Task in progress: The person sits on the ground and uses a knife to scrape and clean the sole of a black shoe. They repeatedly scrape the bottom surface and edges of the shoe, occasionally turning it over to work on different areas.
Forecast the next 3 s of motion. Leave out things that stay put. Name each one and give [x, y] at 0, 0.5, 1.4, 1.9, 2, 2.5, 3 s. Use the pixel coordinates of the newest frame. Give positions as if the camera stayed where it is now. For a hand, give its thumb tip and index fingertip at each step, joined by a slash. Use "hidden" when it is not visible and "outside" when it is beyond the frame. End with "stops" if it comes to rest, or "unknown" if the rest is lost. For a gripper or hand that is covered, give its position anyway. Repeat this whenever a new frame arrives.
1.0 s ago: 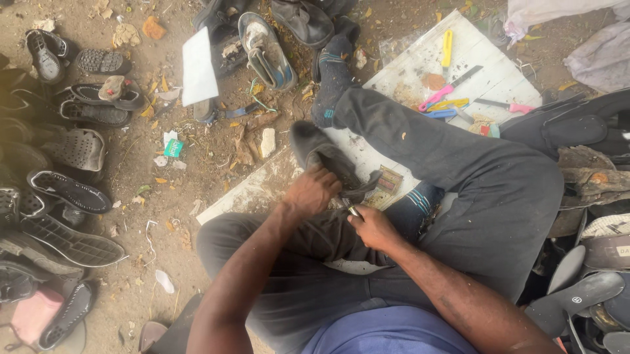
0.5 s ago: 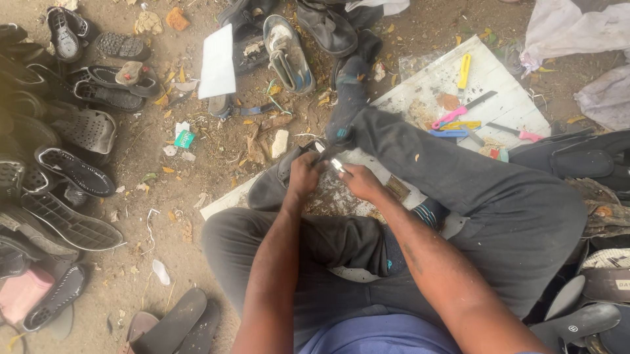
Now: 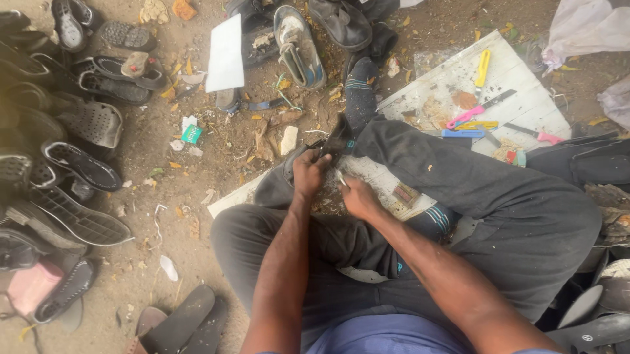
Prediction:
worn black shoe: [292, 172] [305, 160] [312, 160] [315, 161] [314, 163] [315, 160] [323, 156]
white-handled knife: [341, 178] [346, 175] [340, 161] [344, 171] [338, 196] [334, 208] [353, 190]
left hand: [327, 155]/[325, 157] [326, 138]/[326, 142] [331, 156]/[325, 162] [329, 154]/[319, 163] [327, 153]/[320, 161] [326, 152]/[322, 157] [340, 156]/[320, 148]
right hand: [339, 185]/[339, 186] [346, 182]/[343, 179] [345, 171]/[345, 177] [344, 180]/[342, 181] [345, 201]/[344, 200] [340, 220]/[342, 221] [354, 196]/[356, 196]

